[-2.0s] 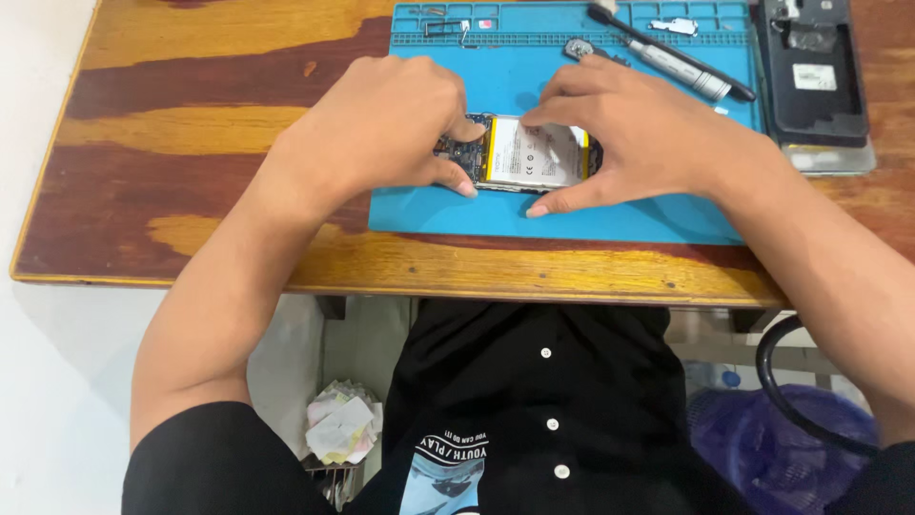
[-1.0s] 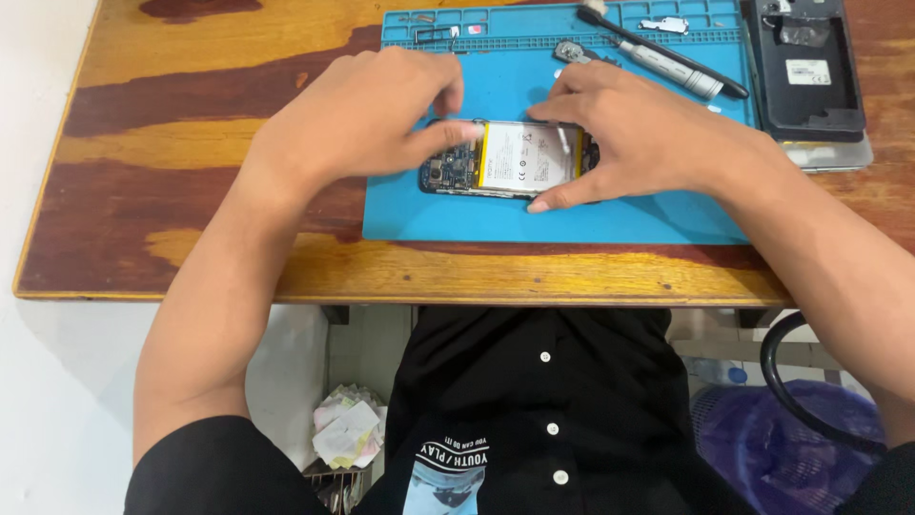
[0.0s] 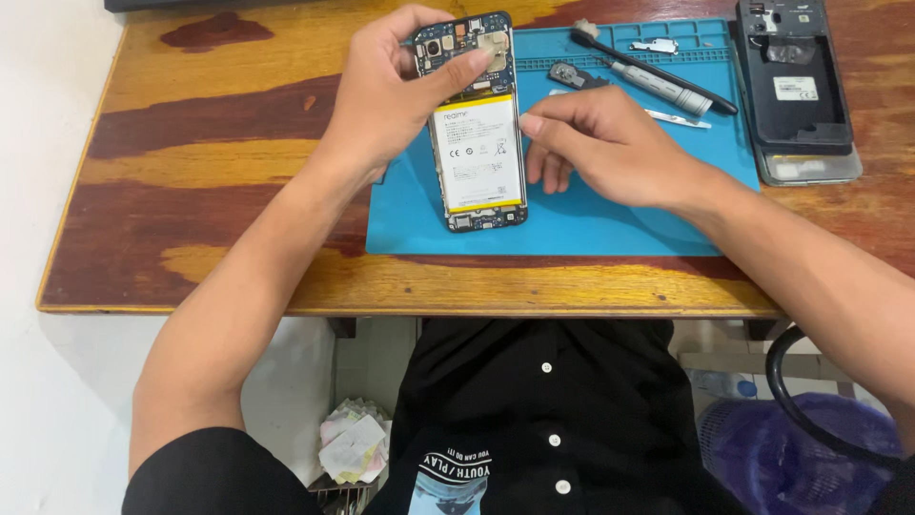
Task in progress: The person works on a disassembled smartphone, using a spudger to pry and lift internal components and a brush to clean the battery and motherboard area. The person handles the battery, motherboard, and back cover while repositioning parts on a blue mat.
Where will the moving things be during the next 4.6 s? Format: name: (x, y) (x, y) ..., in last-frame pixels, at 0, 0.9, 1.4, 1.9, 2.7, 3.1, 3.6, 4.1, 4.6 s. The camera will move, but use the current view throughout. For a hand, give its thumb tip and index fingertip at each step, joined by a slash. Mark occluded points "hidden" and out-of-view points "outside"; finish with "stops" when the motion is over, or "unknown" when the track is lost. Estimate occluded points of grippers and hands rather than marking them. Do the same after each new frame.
opened smartphone with exposed battery and motherboard: (475, 124) (491, 129) stops
left hand: (482, 61)/(472, 42) (525, 65)/(517, 62) (528, 70)/(529, 69) (529, 90)/(527, 84) stops
right hand: (529, 125)/(519, 156) (535, 95)/(535, 136) (536, 109)/(528, 124) (549, 127)/(536, 125) (547, 115)/(539, 127) (550, 112)/(541, 125) (554, 111)/(544, 130) (551, 121)/(547, 132) (547, 117)/(544, 135)

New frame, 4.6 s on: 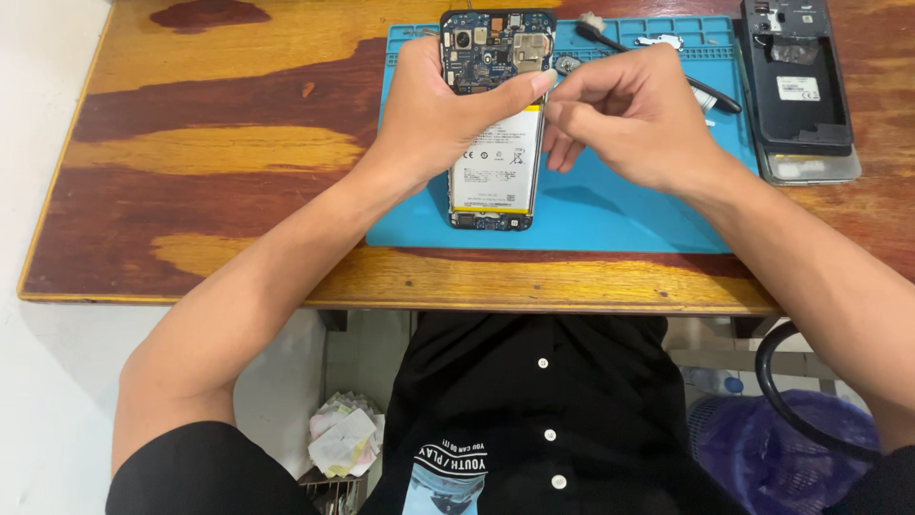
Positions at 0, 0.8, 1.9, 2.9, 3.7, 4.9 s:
right hand: (552, 109)/(549, 128) (556, 108)/(551, 132) (576, 58)/(567, 78) (580, 57)/(571, 70) (578, 57)/(567, 73) (577, 65)/(580, 29)

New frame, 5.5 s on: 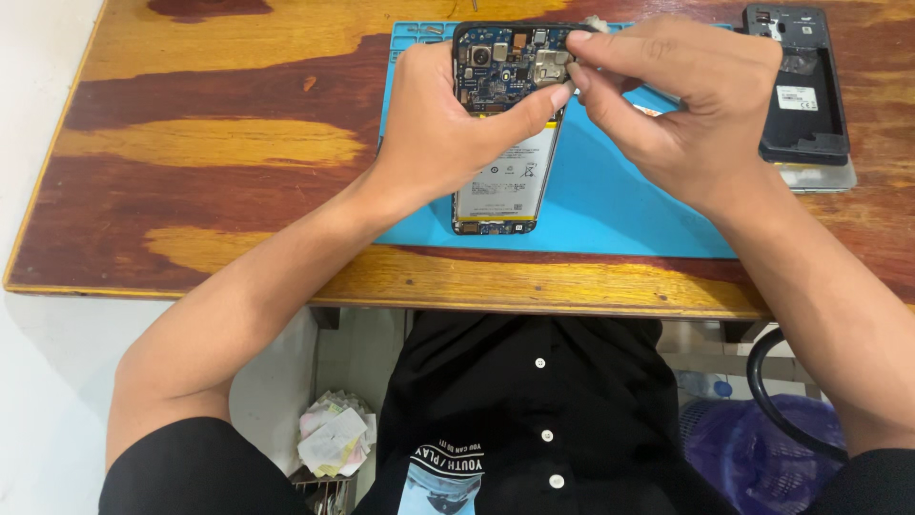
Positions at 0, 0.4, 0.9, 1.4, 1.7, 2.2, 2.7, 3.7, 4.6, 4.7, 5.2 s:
left hand: (561, 102)/(555, 76) (551, 77)/(547, 69) (536, 55)/(542, 17) (537, 63)/(542, 40) (540, 63)/(551, 42) (536, 61)/(544, 48) (534, 63)/(551, 39) (532, 52)/(523, 16) (542, 75)/(549, 46) (543, 74)/(549, 45) (544, 71)/(535, 33)
right hand: (592, 64)/(589, 46) (591, 67)/(573, 41) (587, 60)/(584, 12) (578, 68)/(573, 21) (579, 65)/(574, 24) (576, 62)/(575, 26) stops

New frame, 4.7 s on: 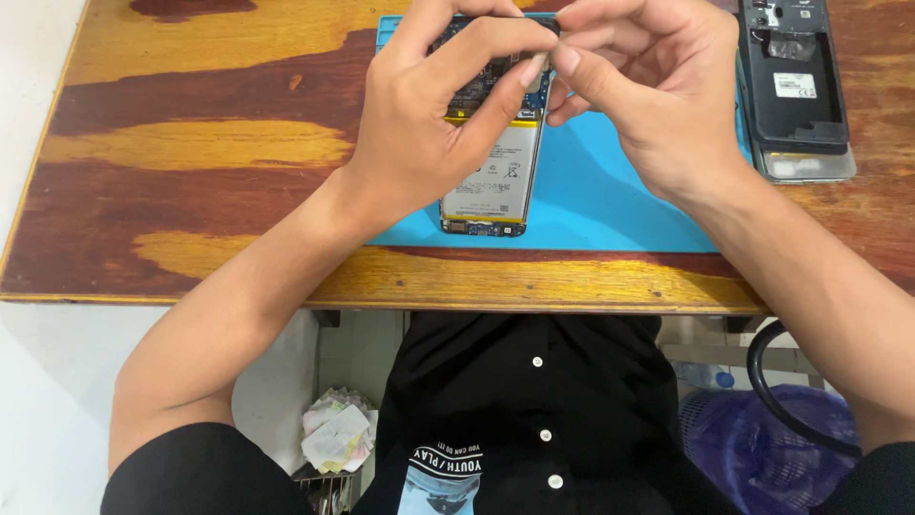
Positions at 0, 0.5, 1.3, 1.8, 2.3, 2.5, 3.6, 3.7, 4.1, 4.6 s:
left hand: (531, 66)/(537, 36) (532, 63)/(521, 24) (532, 56)/(523, 18) (533, 54)/(529, 18) (533, 56)/(529, 20) (533, 59)/(529, 20) (528, 54)/(534, 39) (528, 61)/(534, 46) stops

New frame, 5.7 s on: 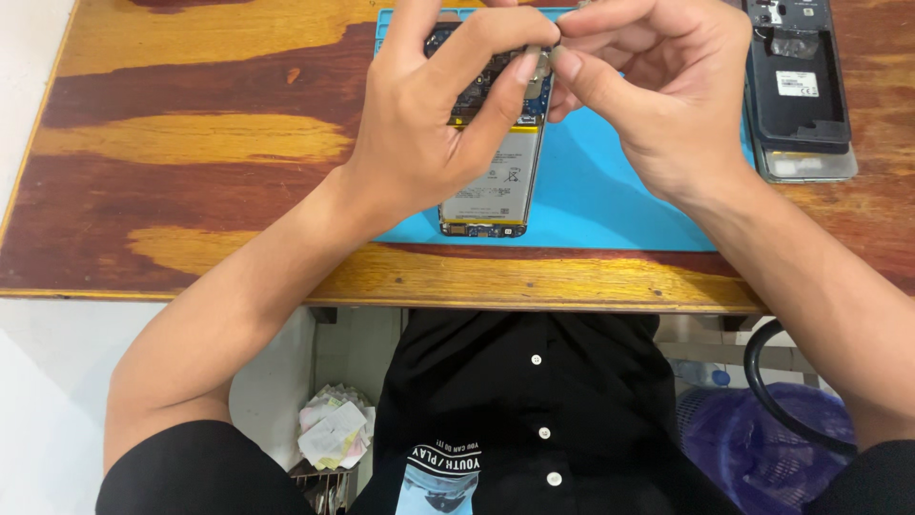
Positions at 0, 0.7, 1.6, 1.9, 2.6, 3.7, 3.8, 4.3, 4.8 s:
left hand: (527, 59)/(533, 44) (520, 59)/(538, 39) (517, 57)/(530, 37) (510, 54)/(536, 36) (519, 52)/(534, 38) (533, 63)/(538, 48) (533, 65)/(542, 47) (529, 53)/(515, 8) (535, 52)/(519, 16)

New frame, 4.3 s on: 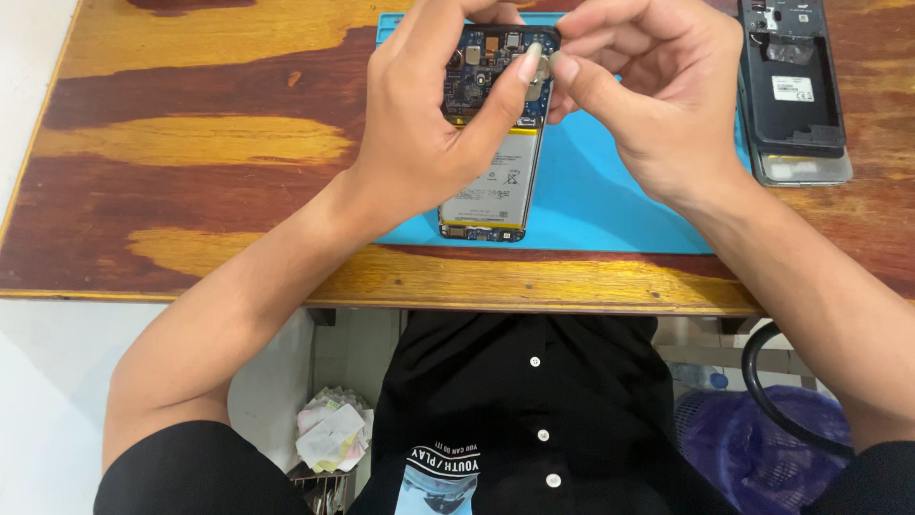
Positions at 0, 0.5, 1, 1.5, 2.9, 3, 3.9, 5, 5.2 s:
left hand: (527, 59)/(512, 16) (532, 58)/(517, 23) (535, 60)/(520, 40) (532, 56)/(523, 36) (506, 95)/(528, 58) (507, 98)/(527, 57) (506, 103)/(524, 75) (508, 101)/(521, 55) (509, 101)/(527, 66)
right hand: (562, 59)/(565, 35) (561, 68)/(568, 35) (564, 69)/(568, 54) (560, 62)/(558, 58) (548, 83)/(559, 44) (544, 88)/(558, 43) (551, 83)/(551, 40) (553, 75)/(553, 43) (554, 74)/(553, 42)

